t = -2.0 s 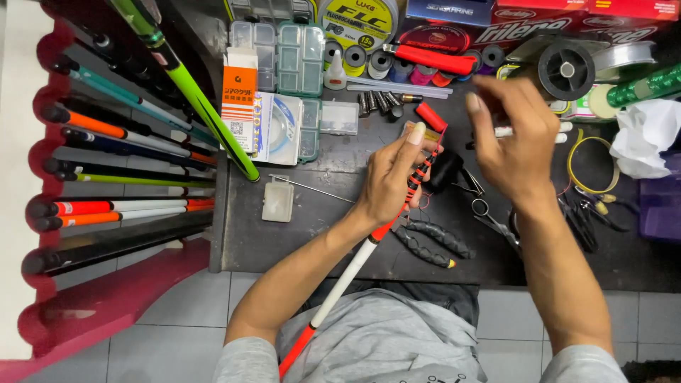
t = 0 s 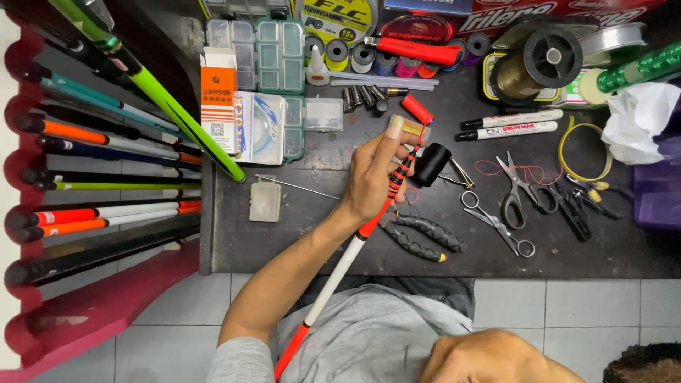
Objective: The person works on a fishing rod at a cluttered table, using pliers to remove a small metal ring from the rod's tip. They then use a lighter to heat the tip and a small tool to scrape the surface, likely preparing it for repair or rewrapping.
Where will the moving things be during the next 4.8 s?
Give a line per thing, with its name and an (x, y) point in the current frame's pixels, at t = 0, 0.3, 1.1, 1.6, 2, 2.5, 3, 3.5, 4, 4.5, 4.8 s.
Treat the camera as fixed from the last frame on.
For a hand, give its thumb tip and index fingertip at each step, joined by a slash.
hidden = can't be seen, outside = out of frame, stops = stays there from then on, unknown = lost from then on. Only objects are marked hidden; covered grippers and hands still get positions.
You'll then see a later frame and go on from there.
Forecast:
red and white telescopic fishing rod: (325, 296) (324, 294) (339, 307) (361, 291) (365, 275) (373, 271) (377, 273) (380, 274) (375, 270) (373, 280) (380, 286)
left hand: (394, 127)/(423, 147) (394, 126)/(425, 147) (456, 194)/(447, 168) (387, 249)/(383, 216) (373, 281)/(376, 263) (368, 283)/(377, 274) (372, 283)/(382, 276) (373, 287)/(384, 278) (366, 283)/(380, 278) (385, 282)/(392, 279) (397, 308)/(389, 277)
right hand: outside (383, 249)/(382, 246) (394, 248)/(377, 244) (396, 246)/(378, 241) (392, 251)/(380, 240) (462, 194)/(441, 186) (472, 193)/(448, 187) (498, 187)/(464, 168) (440, 216)/(417, 202) (424, 227)/(409, 223) (476, 197)/(458, 201)

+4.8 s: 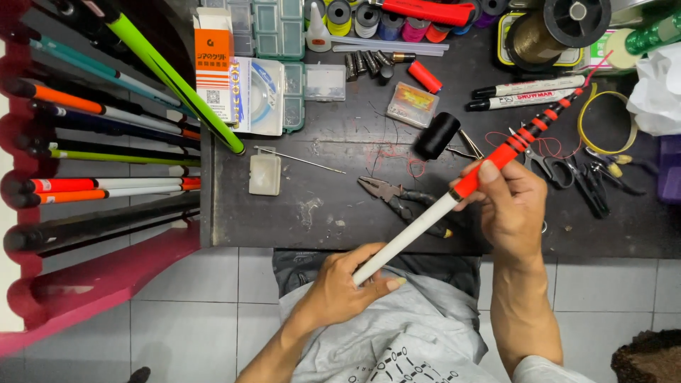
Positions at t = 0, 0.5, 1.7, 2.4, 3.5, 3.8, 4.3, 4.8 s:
red and white telescopic fishing rod: (381, 259) (389, 246) (423, 194) (419, 186) (414, 176) stops
small white glue bottle: (318, 37) (318, 37) (318, 37) (318, 37) (318, 37) (317, 32) (370, 47) hidden
white pointed glue cap: (315, 17) (315, 17) (315, 17) (315, 17) (315, 17) (315, 13) (371, 2) (426, 61)
left hand: (398, 282)/(391, 251) (367, 267)/(367, 246) (401, 207)/(408, 190) (400, 197)/(402, 178) (392, 179)/(384, 158) (327, 89)/(329, 86) (346, 15)/outside (432, 64)/(428, 38)
right hand: (485, 166)/(465, 172) (552, 150)/(522, 160) (566, 161)/(543, 169) (555, 153)/(537, 158) (323, 40)/(333, 6) (308, 32)/(327, 22) (359, 16)/(364, 26) (416, 100)/(427, 101)

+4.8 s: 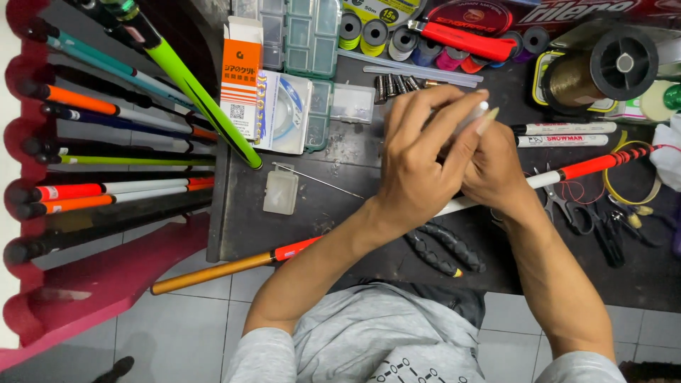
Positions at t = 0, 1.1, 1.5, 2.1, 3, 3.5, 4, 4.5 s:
small white glue bottle: hidden (449, 130) (413, 125) (399, 125) (394, 120) stops
white pointed glue cap: (475, 114) (528, 310) (516, 342) hidden hidden hidden hidden hidden
left hand: (482, 120)/(482, 93) (532, 322)/(543, 310) (510, 346)/(512, 330) (492, 349)/(494, 354) (494, 333)/(492, 336) (496, 332)/(499, 337) stops
right hand: (448, 138)/(458, 140) (435, 131)/(430, 122) (397, 134)/(405, 117) (384, 133)/(389, 110) (380, 120)/(381, 108) (371, 117)/(373, 100) stops

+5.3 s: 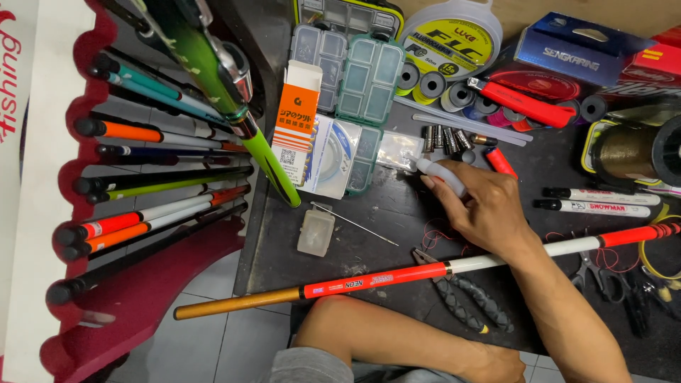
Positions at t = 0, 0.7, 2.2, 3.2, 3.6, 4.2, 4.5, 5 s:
small white glue bottle: (444, 178) (462, 175) (436, 340) (432, 331) (448, 334) (467, 337) (470, 343) (469, 344)
white pointed glue cap: hidden hidden hidden (419, 345) (455, 367) outside outside outside
left hand: (505, 378)/outside (503, 374)/(507, 381) outside (430, 353)/(441, 334) (462, 377)/(471, 354) outside outside outside/(506, 378)
right hand: (429, 182)/(432, 163) (446, 176)/(446, 168) (435, 361)/(436, 344) (432, 343)/(428, 331) (446, 346)/(442, 335) (467, 349)/(466, 327) (466, 351)/(467, 330) (465, 356)/(464, 345)

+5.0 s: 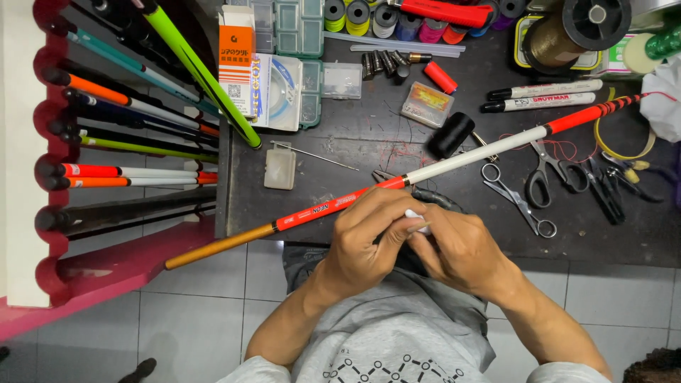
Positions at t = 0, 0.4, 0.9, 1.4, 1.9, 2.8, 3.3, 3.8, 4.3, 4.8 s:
small white glue bottle: (421, 227) (417, 227) (410, 212) (389, 92) (339, 39) stops
white pointed glue cap: (413, 216) (407, 214) (393, 198) (408, 71) (344, 20) (338, 16) stops
long thin metal needle tool: (315, 155) (315, 155) (315, 155) (315, 155) (315, 155) (304, 151) (312, 149) (314, 152) (357, 133) (350, 156)
small translucent plastic box: (280, 169) (280, 169) (280, 169) (280, 169) (280, 169) (280, 169) (280, 169) (280, 169) (303, 146) (315, 150)
left hand: (419, 217)/(427, 209) (414, 213)/(419, 209) (400, 200)/(405, 188) (355, 254)/(346, 271) (333, 258)/(319, 278) (333, 249)/(329, 259) (333, 250)/(326, 266) (334, 251)/(325, 270) (336, 251)/(326, 274) (336, 256)/(323, 283)
right hand: (410, 227)/(412, 222) (404, 230)/(404, 230) (396, 218)/(397, 218) (380, 93)/(384, 79) (337, 38)/(335, 26) (315, 158)/(335, 141) (320, 153)/(334, 149) (329, 161)/(341, 149) (386, 142)/(385, 139) (380, 162)/(382, 159)

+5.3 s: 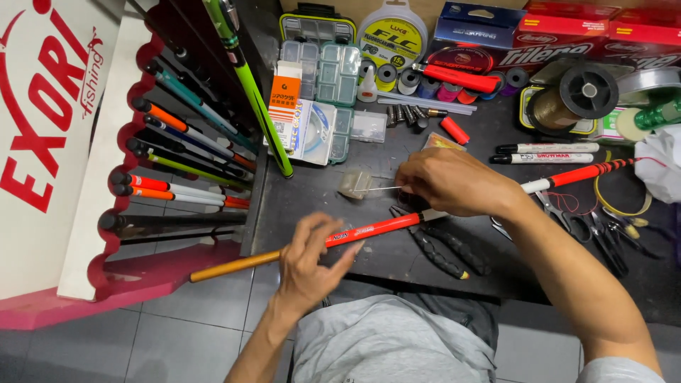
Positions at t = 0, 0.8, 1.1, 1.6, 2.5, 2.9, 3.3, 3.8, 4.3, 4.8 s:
long thin metal needle tool: (383, 188) (420, 173) (457, 189) (503, 214) (442, 248) (422, 255) (401, 211) hidden hidden hidden
small translucent plastic box: (354, 184) (323, 200) (311, 199) stops
left hand: (356, 246)/(339, 228) (336, 217)/(325, 184) (329, 212)/(313, 181) (434, 217)/(429, 190) (446, 196)/(450, 187) (442, 209)/(445, 197) (403, 217)/(405, 203) (392, 236)/(387, 214) (384, 234)/(386, 222) (379, 232)/(386, 220)
right hand: (411, 187)/(410, 192) (444, 188)/(446, 187) (472, 204)/(462, 197) (504, 233)/(498, 225) (443, 251)/(435, 248) (436, 249)/(428, 243) (452, 247)/(443, 239) (432, 258)/(451, 240) (433, 261)/(446, 252) (443, 266)/(456, 260)

